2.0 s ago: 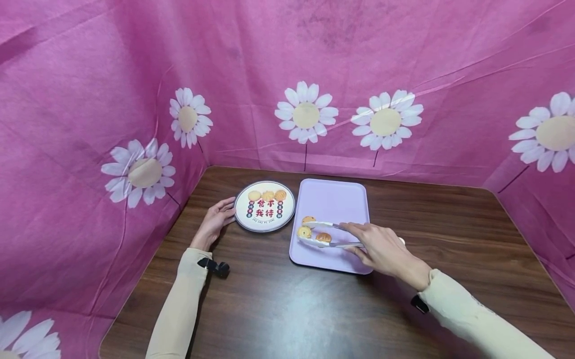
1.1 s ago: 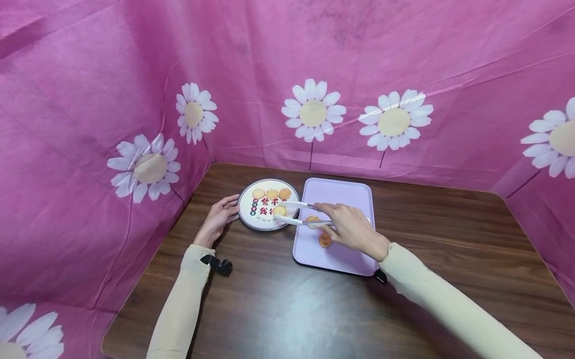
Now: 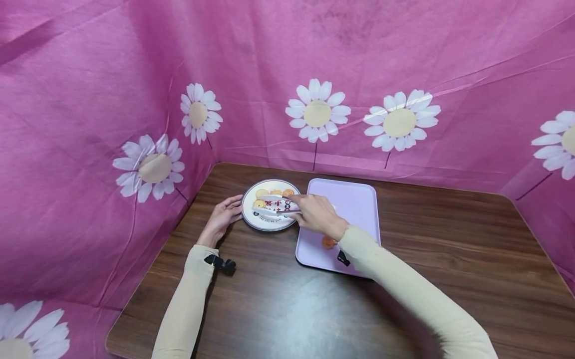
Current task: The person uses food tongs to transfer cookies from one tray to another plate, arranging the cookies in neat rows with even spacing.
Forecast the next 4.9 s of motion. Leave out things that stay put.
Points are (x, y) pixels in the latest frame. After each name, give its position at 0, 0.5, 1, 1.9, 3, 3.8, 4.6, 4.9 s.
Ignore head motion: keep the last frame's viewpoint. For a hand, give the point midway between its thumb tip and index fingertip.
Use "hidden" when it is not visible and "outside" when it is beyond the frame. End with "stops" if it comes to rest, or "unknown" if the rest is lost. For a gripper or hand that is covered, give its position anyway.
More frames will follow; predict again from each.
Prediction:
white-tipped metal food tongs: (289, 205) (285, 205) (286, 205) (311, 205) (353, 223) (356, 230) stops
right hand: (293, 207) (289, 207) (289, 206) (318, 208) (355, 226) (360, 233) stops

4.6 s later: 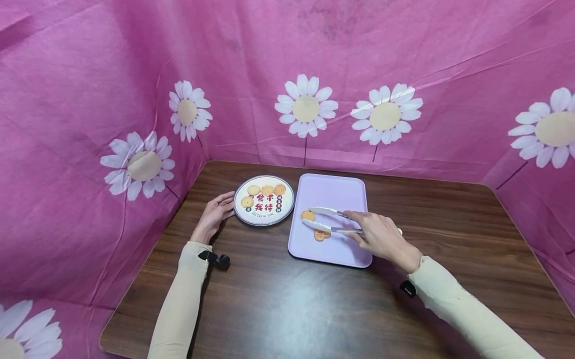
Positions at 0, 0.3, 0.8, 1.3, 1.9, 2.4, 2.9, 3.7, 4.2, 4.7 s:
white-tipped metal food tongs: (346, 222) (346, 223) (346, 214) (327, 204) (303, 202) (295, 204) (293, 205) (307, 200) (335, 211) (348, 224)
golden round cookie: (308, 216) (308, 217) (307, 208) (289, 199) (271, 201) (264, 204) stops
right hand: (350, 225) (350, 225) (350, 218) (331, 207) (307, 205) (299, 206) (297, 206) (310, 203) (337, 212) (351, 227)

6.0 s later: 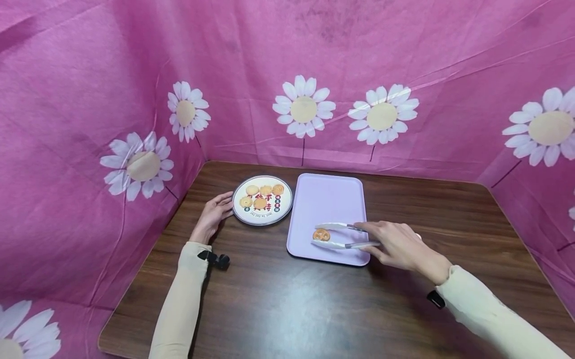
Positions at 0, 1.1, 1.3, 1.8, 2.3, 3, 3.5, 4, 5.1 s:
white-tipped metal food tongs: (359, 236) (362, 239) (363, 238) (358, 229) (340, 210) (315, 199) (307, 200) (307, 200) (332, 198)
orange-brown patterned cookie: (322, 235) (322, 235) (323, 234) (317, 225) (302, 207) (280, 199) (277, 201) stops
right hand: (365, 240) (368, 242) (368, 241) (362, 232) (344, 213) (317, 201) (311, 202) (310, 203) (334, 200)

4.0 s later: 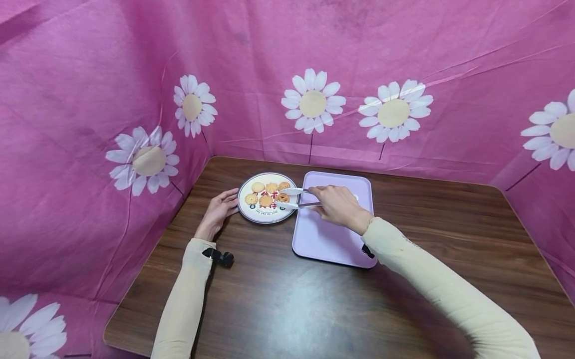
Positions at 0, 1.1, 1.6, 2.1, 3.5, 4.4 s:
white-tipped metal food tongs: (314, 198) (340, 197) (372, 204) (399, 210) (424, 220) (423, 219)
right hand: (317, 202) (342, 199) (377, 206) (406, 211) (433, 220) (430, 222)

